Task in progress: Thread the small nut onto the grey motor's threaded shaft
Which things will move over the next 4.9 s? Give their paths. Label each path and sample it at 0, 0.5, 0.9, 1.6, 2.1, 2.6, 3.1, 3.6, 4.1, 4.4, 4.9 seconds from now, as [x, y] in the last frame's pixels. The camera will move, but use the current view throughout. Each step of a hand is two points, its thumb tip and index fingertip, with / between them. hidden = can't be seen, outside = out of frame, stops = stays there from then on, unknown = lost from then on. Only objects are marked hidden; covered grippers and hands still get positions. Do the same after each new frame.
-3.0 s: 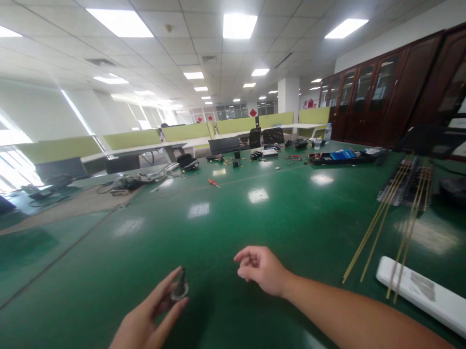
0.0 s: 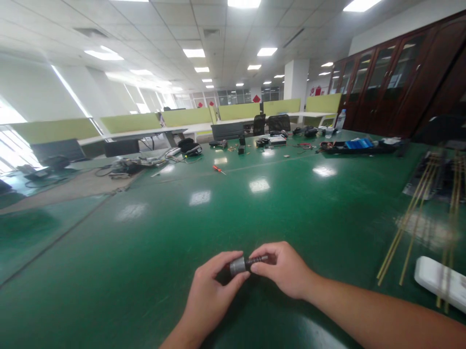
grey motor with threaded shaft: [242, 265] [241, 264] [240, 264] [237, 264] [237, 263] [236, 263] [236, 263] stops
left hand: [243, 272]/[243, 258] [242, 271]/[242, 257] [241, 273]/[241, 258] [240, 271]/[239, 257] [240, 270]/[239, 256] [239, 271]/[237, 255] [239, 270]/[236, 255] [239, 270]/[236, 256] [237, 269]/[234, 255] stops
right hand: [251, 269]/[248, 264] [252, 269]/[248, 264] [252, 268]/[250, 265] [253, 264]/[253, 261] [254, 263]/[254, 259] [254, 263]/[255, 260] [255, 261]/[256, 259] [256, 260]/[257, 258] stops

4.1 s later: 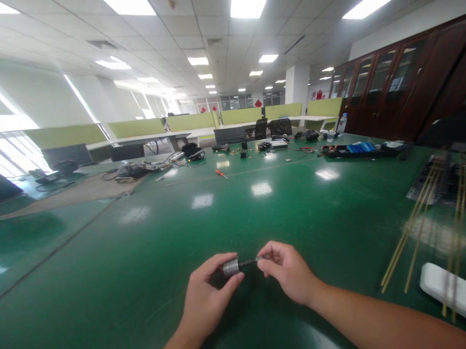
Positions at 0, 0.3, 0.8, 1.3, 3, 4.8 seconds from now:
right hand: [258, 264]/[260, 263] [259, 264]/[260, 262] [259, 262]/[260, 262] [260, 262]/[261, 261] [248, 267]/[253, 273] [255, 336]/[241, 323]

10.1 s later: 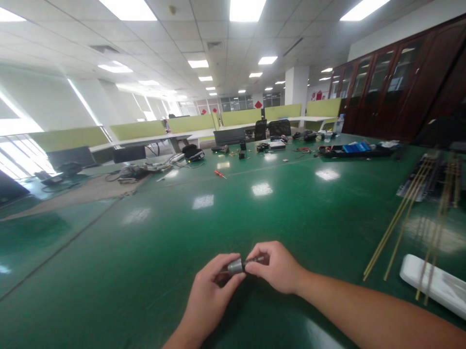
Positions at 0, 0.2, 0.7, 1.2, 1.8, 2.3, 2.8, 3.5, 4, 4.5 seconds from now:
right hand: [247, 269]/[247, 268] [246, 269]/[247, 267] [247, 269]/[247, 264] [248, 268]/[247, 263] [247, 267]/[248, 262] [248, 267]/[248, 261] [248, 266]/[249, 261] stops

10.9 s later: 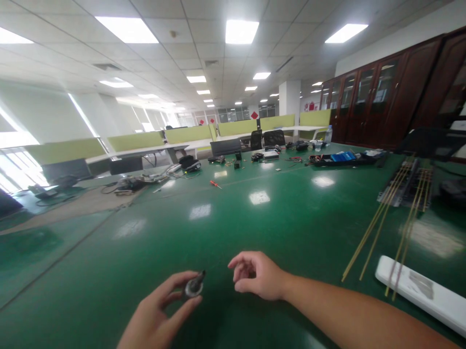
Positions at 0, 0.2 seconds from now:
grey motor with threaded shaft: [194, 286] [219, 271]
left hand: [206, 293]/[204, 274] [222, 280]/[224, 266]
right hand: [234, 292]/[229, 272] [234, 285]/[231, 257]

